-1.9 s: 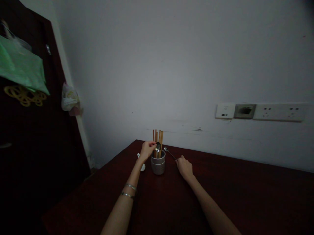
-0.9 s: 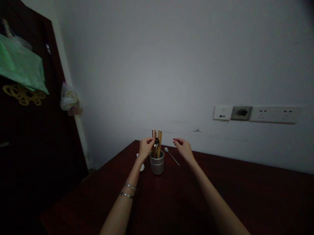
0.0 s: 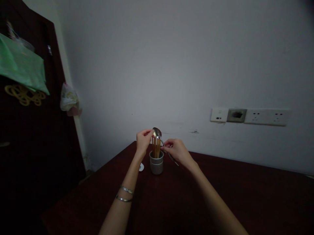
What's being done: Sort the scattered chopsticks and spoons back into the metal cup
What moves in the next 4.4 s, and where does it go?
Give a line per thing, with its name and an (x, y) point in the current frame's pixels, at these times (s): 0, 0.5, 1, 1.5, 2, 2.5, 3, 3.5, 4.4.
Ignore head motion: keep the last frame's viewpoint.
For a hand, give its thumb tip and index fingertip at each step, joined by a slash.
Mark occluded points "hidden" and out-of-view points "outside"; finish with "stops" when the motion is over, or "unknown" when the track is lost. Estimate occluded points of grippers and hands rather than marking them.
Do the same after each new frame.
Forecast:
large metal spoon: (162, 144) (163, 176) (161, 181) stops
reddish-brown wooden chopstick: (154, 138) (154, 138) (154, 138) (154, 146) (153, 143) (151, 138) (170, 136) (137, 157) (110, 192)
reddish-brown wooden chopstick: (156, 138) (156, 138) (156, 138) (156, 146) (154, 144) (151, 137) (165, 136) (150, 168) (149, 207)
left hand: (153, 130)/(154, 132) (150, 141)/(149, 141) (156, 146)/(156, 146) (156, 147)/(155, 147) (155, 144)/(155, 144) (150, 134)/(149, 134) (161, 130)/(160, 131) (137, 147)/(135, 150) (118, 181)/(111, 181)
right hand: (161, 148)/(163, 149) (167, 183)/(168, 180) (164, 188)/(165, 184) (165, 190)/(166, 183) (165, 190)/(166, 184) (169, 181)/(169, 178) (162, 143)/(160, 148) (147, 172)/(150, 175) (151, 224)/(156, 209)

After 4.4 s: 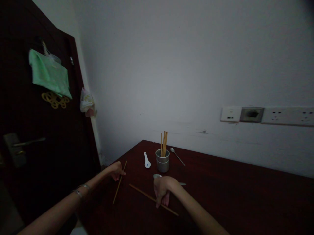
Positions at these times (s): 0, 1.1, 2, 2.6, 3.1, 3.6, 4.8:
light bamboo chopstick: (161, 145) hidden (170, 129) (146, 134) (140, 148) (141, 150) (139, 152)
light bamboo chopstick: hidden (167, 143) (171, 128) (188, 156) (179, 165) stops
golden-brown wooden chopstick: hidden hidden (165, 145) (165, 145) (165, 145) (165, 145) (162, 135)
golden-brown wooden chopstick: hidden hidden (166, 145) (166, 145) (166, 145) (166, 145) (164, 135)
right hand: (156, 215)/(160, 203) (182, 165)/(186, 166) (177, 140)/(176, 145) (189, 160)/(192, 164) (181, 166)/(181, 167) (177, 163)/(179, 165) (196, 157)/(196, 160)

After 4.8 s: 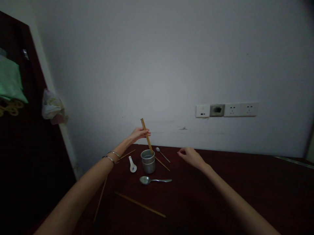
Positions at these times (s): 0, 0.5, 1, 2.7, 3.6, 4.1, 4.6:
golden-brown wooden chopstick: (146, 136) (162, 128) (166, 133) (139, 158) stops
golden-brown wooden chopstick: (148, 136) (165, 128) (168, 133) hidden (173, 162) stops
left hand: (149, 131)/(149, 131) (165, 120)/(166, 120) (168, 133)/(168, 132) (147, 152)/(146, 151) (165, 136)/(170, 137) (201, 183)/(205, 181) (204, 189)/(207, 185)
right hand: (178, 153)/(179, 155) (164, 136)/(163, 140) (165, 136)/(163, 141) unknown

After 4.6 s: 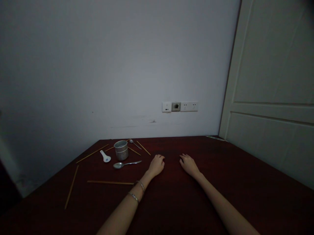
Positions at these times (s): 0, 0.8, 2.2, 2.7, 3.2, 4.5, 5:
reddish-brown wooden chopstick: (72, 187) (72, 187) (72, 191) (69, 192) (73, 168) (156, 151) (158, 154)
reddish-brown wooden chopstick: (112, 183) (112, 183) (108, 184) (110, 183) (113, 172) (159, 149) (159, 151)
left hand: (163, 161)/(165, 159) (163, 163)/(165, 159) (81, 171)/(75, 172) (80, 171)/(75, 173) (78, 151)/(78, 153) (156, 136)/(157, 135) (156, 138)/(157, 137)
right hand: (181, 159)/(180, 156) (181, 160)/(180, 157) (114, 185)/(114, 185) (114, 183)/(114, 185) (118, 173)/(117, 173) (157, 147)/(158, 147) (158, 150)/(158, 150)

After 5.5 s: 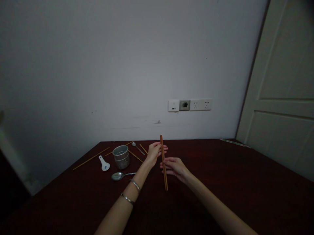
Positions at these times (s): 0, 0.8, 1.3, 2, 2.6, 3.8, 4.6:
reddish-brown wooden chopstick: (163, 163) (162, 166) (162, 169) (165, 187) (165, 193) (164, 191) (164, 191)
reddish-brown wooden chopstick: (165, 163) (163, 166) (163, 169) (167, 187) (166, 193) (165, 190) (165, 190)
left hand: (162, 144)/(162, 143) (163, 147)/(159, 150) (162, 150)/(160, 152) (165, 165)/(163, 165) (166, 171)/(163, 168) (168, 166)/(167, 168) (114, 134)/(116, 132)
right hand: (163, 161)/(163, 161) (161, 164)/(162, 164) (160, 166)/(162, 166) (179, 158)/(179, 158) (180, 161)/(179, 159) (179, 163)/(177, 161) (171, 160)/(168, 159)

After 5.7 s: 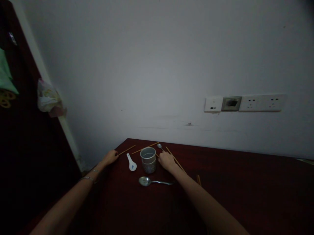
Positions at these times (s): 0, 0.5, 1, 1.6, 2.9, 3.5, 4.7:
light bamboo chopstick: (119, 154) (115, 154) (138, 153) (200, 150) (217, 172) (221, 176) (229, 186)
light bamboo chopstick: (162, 161) (163, 161) (185, 144) (214, 158) (219, 173) (224, 178) (232, 187)
right hand: (160, 158)/(161, 158) (162, 156)/(162, 157) (183, 142)/(182, 142) (209, 154)/(207, 152) (214, 168)/(213, 166) (217, 164)/(215, 164) (221, 162)/(219, 163)

